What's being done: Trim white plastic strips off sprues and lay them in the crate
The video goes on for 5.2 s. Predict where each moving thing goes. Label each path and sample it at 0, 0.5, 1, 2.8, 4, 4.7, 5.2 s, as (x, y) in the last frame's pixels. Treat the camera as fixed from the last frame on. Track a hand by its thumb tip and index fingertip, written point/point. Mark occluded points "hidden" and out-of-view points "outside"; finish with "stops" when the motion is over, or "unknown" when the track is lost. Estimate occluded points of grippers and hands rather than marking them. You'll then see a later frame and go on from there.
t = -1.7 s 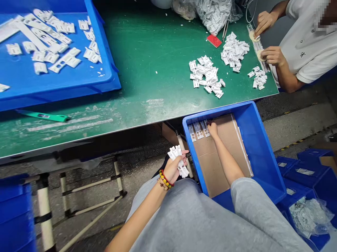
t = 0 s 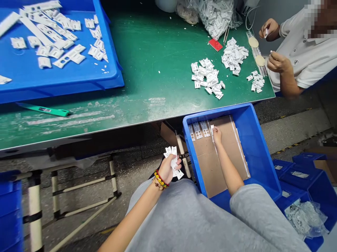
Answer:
small bunch of white plastic strips: (174, 161) (177, 162) (178, 160) (178, 162) (184, 166) (202, 156) (218, 125)
white plastic strip with holes: (213, 134) (212, 127) stops
left hand: (180, 155)/(176, 155) (181, 157)/(178, 156) (185, 153)/(182, 151) (184, 152)/(187, 152) (187, 158)/(185, 159) (198, 159)/(196, 153) (195, 168)/(200, 152)
right hand: (214, 125)/(212, 127) (211, 123)/(211, 123) (210, 124)/(210, 125) (211, 125)/(212, 125) (218, 123)/(218, 123) (204, 153)/(203, 154) (221, 122)/(222, 123)

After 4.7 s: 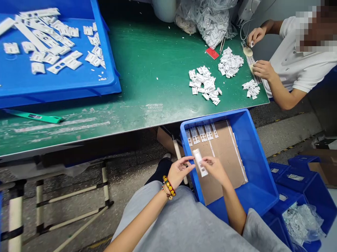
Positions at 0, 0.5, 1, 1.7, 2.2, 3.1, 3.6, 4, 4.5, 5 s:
small bunch of white plastic strips: (200, 162) (216, 130) (215, 129) (215, 130) (215, 130) (215, 130) hidden hidden hidden hidden
left hand: (196, 165)/(194, 159) (193, 175)/(197, 158) (193, 174)/(198, 158) (193, 175)/(199, 159) (194, 175)/(198, 159) (194, 175)/(199, 159) (194, 176)/(199, 159) (186, 185)/(191, 168) (133, 185)/(142, 178) outside
right hand: (202, 159)/(201, 160) (218, 126)/(219, 127) (217, 130)/(217, 130) (189, 141)/(189, 138) (194, 137)/(193, 135) (205, 132)/(206, 131) (211, 130)/(213, 129) (210, 131)/(212, 130) (215, 141)/(211, 142) outside

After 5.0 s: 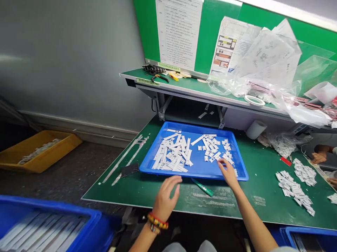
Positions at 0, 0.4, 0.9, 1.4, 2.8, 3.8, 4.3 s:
large bundle of white plastic strips: hidden hidden (191, 141) (186, 144) (186, 137) (191, 137) (193, 138)
left hand: (177, 185)/(182, 181) (180, 150)/(176, 143) (178, 147)/(176, 143) (180, 140)/(176, 141) (183, 138)/(180, 139) unknown
right hand: (219, 163)/(216, 164) (184, 148)/(186, 146) (189, 141)/(188, 143) (182, 141)/(184, 145) (187, 139)/(186, 142) unknown

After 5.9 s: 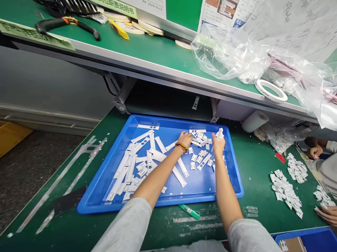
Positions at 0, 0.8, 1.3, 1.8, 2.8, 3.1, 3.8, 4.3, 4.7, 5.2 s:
large bundle of white plastic strips: hidden (200, 140) (213, 139) (205, 137) (189, 146) (202, 137) (196, 142) (201, 141) (189, 147) (196, 144)
left hand: (190, 141)/(195, 140) (188, 145)/(190, 147) (186, 145)/(186, 145) (186, 145)/(187, 145) (185, 149)/(187, 152) (181, 158)/(184, 153) (189, 150)/(188, 151) (181, 147)/(180, 147) (186, 151)/(187, 154) (179, 164)/(180, 163)

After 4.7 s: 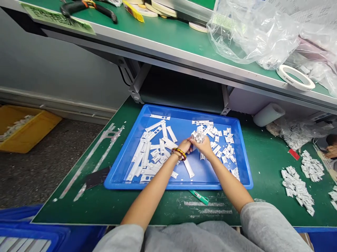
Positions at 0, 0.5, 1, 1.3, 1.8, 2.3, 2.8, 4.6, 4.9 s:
large bundle of white plastic strips: (199, 137) (206, 135) (195, 144) (194, 143) (197, 138) (199, 136) (195, 138) (176, 217) (178, 216)
left hand: (195, 140)/(196, 144) (188, 152)/(189, 152) (188, 141)/(187, 131) (189, 142)/(190, 131) (184, 138)/(180, 138) (185, 136)/(186, 133) (191, 140)/(189, 136) (180, 237)/(170, 201) (186, 215)/(180, 202)
right hand: (189, 140)/(193, 139) (198, 135)/(200, 136) (189, 149)/(188, 144) (188, 151)/(188, 145) (187, 143)/(190, 140) (192, 138)/(192, 137) (186, 142)/(189, 136) (166, 227)/(171, 212) (173, 214)/(171, 207)

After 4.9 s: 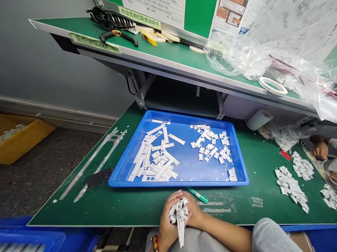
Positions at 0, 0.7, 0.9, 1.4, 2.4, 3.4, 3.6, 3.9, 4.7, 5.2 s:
large bundle of white plastic strips: (179, 214) (175, 209) (174, 209) (176, 207) (177, 207) (178, 207) (178, 208) (178, 207) stops
white plastic strip with holes: (211, 155) (211, 155) (211, 155) (211, 155) (211, 155) (209, 159) (208, 161) (204, 161) (185, 167) (185, 167)
left hand: (187, 211)/(181, 198) (180, 208)/(177, 196) (181, 209)/(177, 196) (179, 207)/(176, 196) (181, 207)/(178, 196) stops

